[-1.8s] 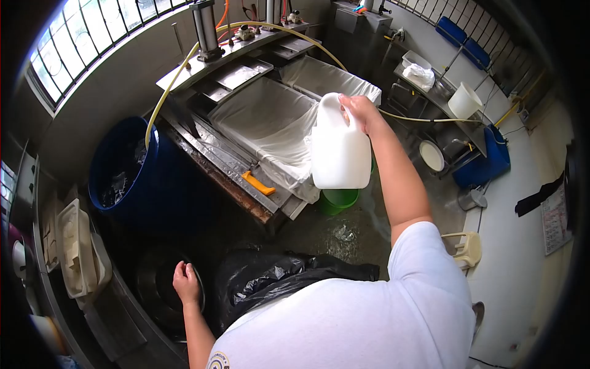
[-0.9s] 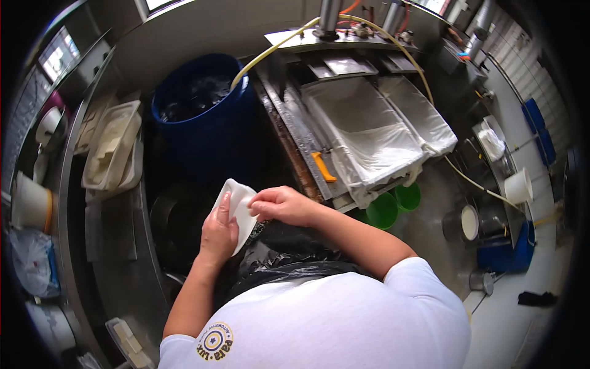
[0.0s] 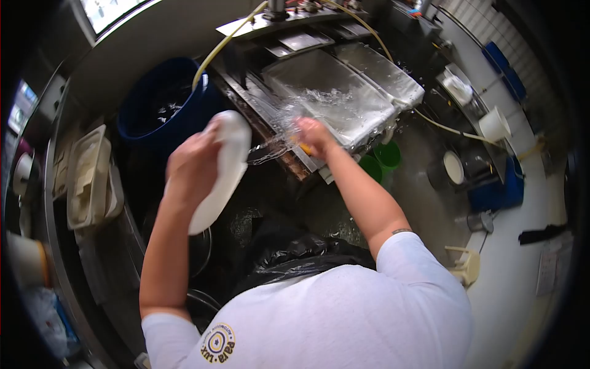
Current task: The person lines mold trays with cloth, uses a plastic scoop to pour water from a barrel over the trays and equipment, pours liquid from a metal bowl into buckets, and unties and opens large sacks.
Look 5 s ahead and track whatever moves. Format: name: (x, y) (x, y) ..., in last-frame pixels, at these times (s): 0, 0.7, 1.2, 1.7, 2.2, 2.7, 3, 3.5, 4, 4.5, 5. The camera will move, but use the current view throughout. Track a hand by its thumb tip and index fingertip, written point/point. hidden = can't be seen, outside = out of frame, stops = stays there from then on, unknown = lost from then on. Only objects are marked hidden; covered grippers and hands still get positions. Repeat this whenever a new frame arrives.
white plastic jug scoop: (221, 171) (129, 309) stops
white lining cloth: (381, 74) (381, 74) (381, 74) (381, 74) (381, 74) (381, 74) (381, 74) (381, 74) (375, 84) (371, 84) (372, 89)
left hand: (217, 145)/(219, 124) (124, 287)/(120, 298) (334, 215)/(330, 213) (386, 161)/(380, 164) (438, 129)/(431, 125) (434, 132)/(426, 130) (427, 132)/(419, 131) (384, 65)/(376, 57) (339, 56)/(336, 55) (314, 42)/(310, 40) (307, 47)/(308, 50)
right hand: (296, 120)/(292, 120) (375, 234)/(378, 235) (399, 242)/(394, 243) (437, 225)/(436, 229) (451, 161)/(449, 160) (460, 161)/(460, 162) (456, 147)/(454, 148) (436, 97)/(434, 98) (372, 49)/(370, 47) (365, 48)/(364, 44) (369, 44)/(368, 45)

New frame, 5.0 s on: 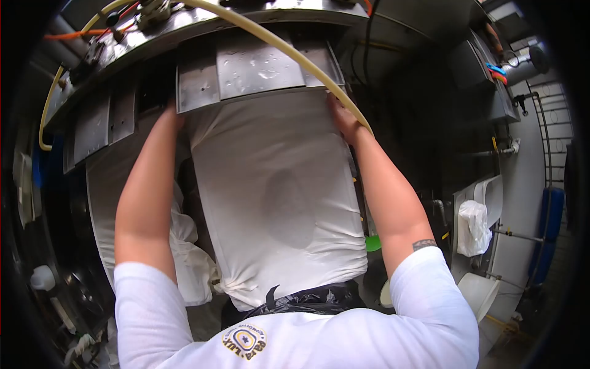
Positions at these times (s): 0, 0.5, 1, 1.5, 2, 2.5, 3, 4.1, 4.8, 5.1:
white lining cloth: (277, 194) (275, 193) (275, 193) (281, 220) (304, 257) (297, 222) (280, 185) (278, 194) (281, 195) (283, 193)
left hand: (184, 80)/(194, 82) (173, 57)/(181, 58) (231, 271)/(225, 262) (237, 315)/(222, 311) (233, 341)/(231, 333) (244, 328)/(232, 319) (205, 144)/(193, 139) (171, 76)/(170, 69) (223, 269)/(221, 254) (229, 277)/(238, 273)
right hand: (326, 100)/(334, 95) (347, 53)/(345, 59) (350, 240)/(348, 221) (350, 281)/(371, 256) (401, 303)/(399, 298) (385, 275)/(389, 254) (311, 107)/(327, 93) (336, 97)/(341, 100) (375, 219)/(372, 213) (371, 245)/(356, 246)

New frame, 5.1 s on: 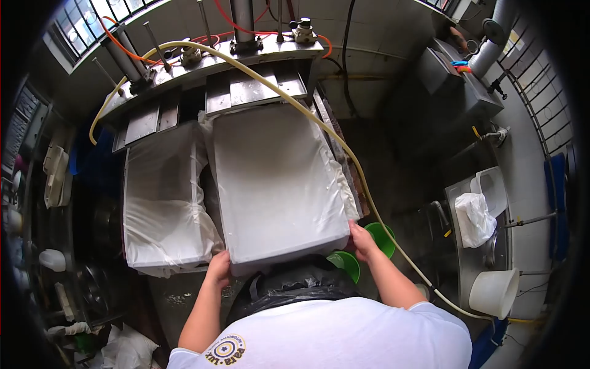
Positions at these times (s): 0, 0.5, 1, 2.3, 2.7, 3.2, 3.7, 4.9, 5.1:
white lining cloth: (278, 184) (273, 205) (281, 218) (277, 188) (281, 193) (274, 177) (277, 186) (259, 211) (265, 185)
left hand: (228, 244)/(237, 245) (199, 280)/(204, 273) (216, 304)/(217, 308) (261, 162)/(247, 152) (259, 148)/(244, 128) (273, 219)/(269, 200) (263, 266)/(249, 244) (157, 320)/(155, 320) (149, 310)/(149, 307)
right hand: (353, 220)/(342, 226) (363, 234)/(360, 230) (370, 246)/(373, 242) (286, 146)/(290, 133) (276, 142)/(277, 126) (288, 218)/(276, 198) (321, 257)/(320, 222) (278, 268)/(284, 264) (286, 227)/(290, 224)

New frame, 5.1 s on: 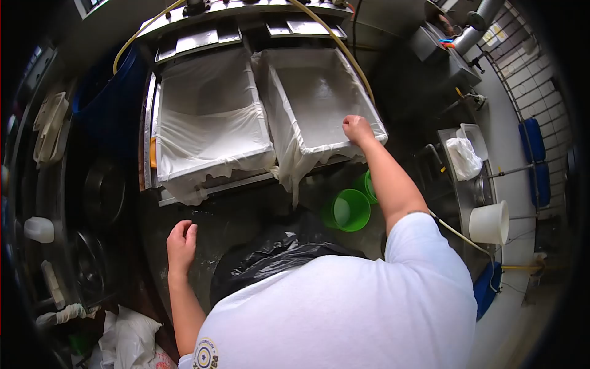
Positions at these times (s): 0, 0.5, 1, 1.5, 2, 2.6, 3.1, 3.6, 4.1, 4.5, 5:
white lining cloth: (210, 120) (210, 120) (210, 120) (210, 120) (210, 120) (210, 120) (210, 120) (212, 120) (216, 120) (215, 117) (225, 138)
orange-handled knife: (153, 148) (153, 148) (144, 142) (111, 179) hidden hidden hidden hidden hidden hidden hidden
left hand: (193, 226)/(191, 224) (125, 210)/(122, 212) (146, 169)/(147, 167) (111, 195)/(116, 201) (14, 189)/(17, 198) unknown
right hand: (345, 121)/(346, 122) (339, 123)/(340, 125) (333, 89)/(333, 93) (98, 141)/(99, 140) (114, 159)/(116, 157) (199, 182)/(203, 182) (245, 180)/(256, 168) (272, 164)/(276, 162) (300, 201)/(302, 200) (254, 110)/(266, 101) (236, 65)/(248, 66)

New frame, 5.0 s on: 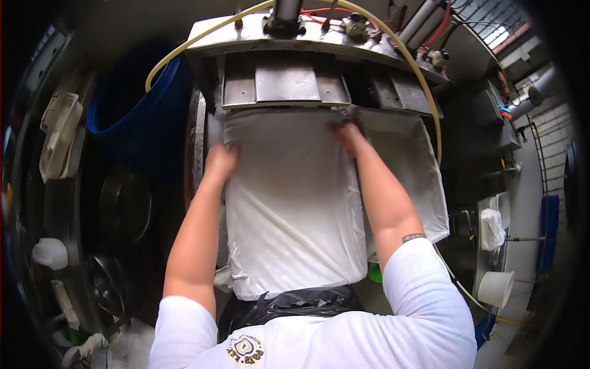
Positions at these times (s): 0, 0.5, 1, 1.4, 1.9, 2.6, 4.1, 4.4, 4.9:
white lining cloth: (293, 203) (299, 203) (279, 199) (282, 200) (288, 200) (282, 188) (276, 178) (280, 179) (282, 195)
left hand: (239, 145)/(224, 145) (234, 138)/(253, 139) (184, 100)/(172, 100) (202, 84)/(202, 84) (221, 104)/(213, 99) (239, 279)/(239, 268) (281, 263)/(266, 216) (288, 223)/(268, 181) (276, 136)/(261, 111)
right hand: (326, 126)/(336, 125) (328, 123)/(332, 118) (327, 120)/(334, 117) (340, 113)/(342, 117) (353, 112)/(353, 107) (361, 249)/(361, 239) (316, 258)/(320, 215) (314, 222)/(318, 191) (305, 123)/(310, 107)

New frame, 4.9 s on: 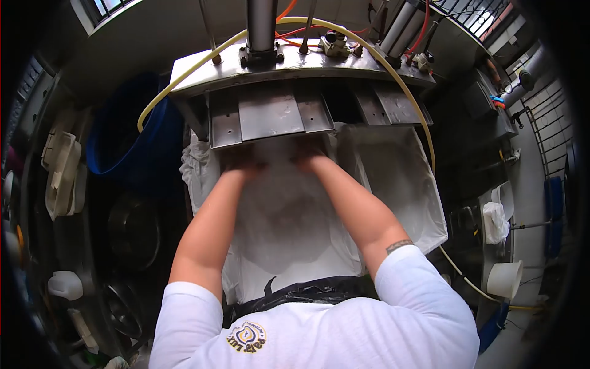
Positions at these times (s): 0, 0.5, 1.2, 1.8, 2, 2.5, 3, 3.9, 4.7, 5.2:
white plastic jug scoop: (65, 285) (65, 285) (65, 285) (65, 285) (65, 285) (65, 285) (64, 284) (102, 133) (125, 138) (112, 167)
white lining cloth: (281, 217) (284, 221) (280, 213) (283, 219) (272, 209) stops
left hand: (267, 166)/(251, 142) (265, 170)/(254, 155) (295, 305)/(279, 283) (251, 325)/(249, 319) (230, 347)/(220, 331) (142, 332)/(144, 328) (61, 289)/(60, 299) (90, 145)/(90, 135) (111, 135)/(112, 132) (100, 165)/(107, 137)
right hand: (294, 150)/(298, 133) (292, 172)/(290, 159) (339, 303)/(329, 282) (352, 286)/(364, 272) (301, 321)/(306, 315) (178, 336)/(177, 331) (175, 288)/(181, 281) (140, 225)/(150, 216) (146, 222)/(157, 219) (182, 178)/(198, 172)

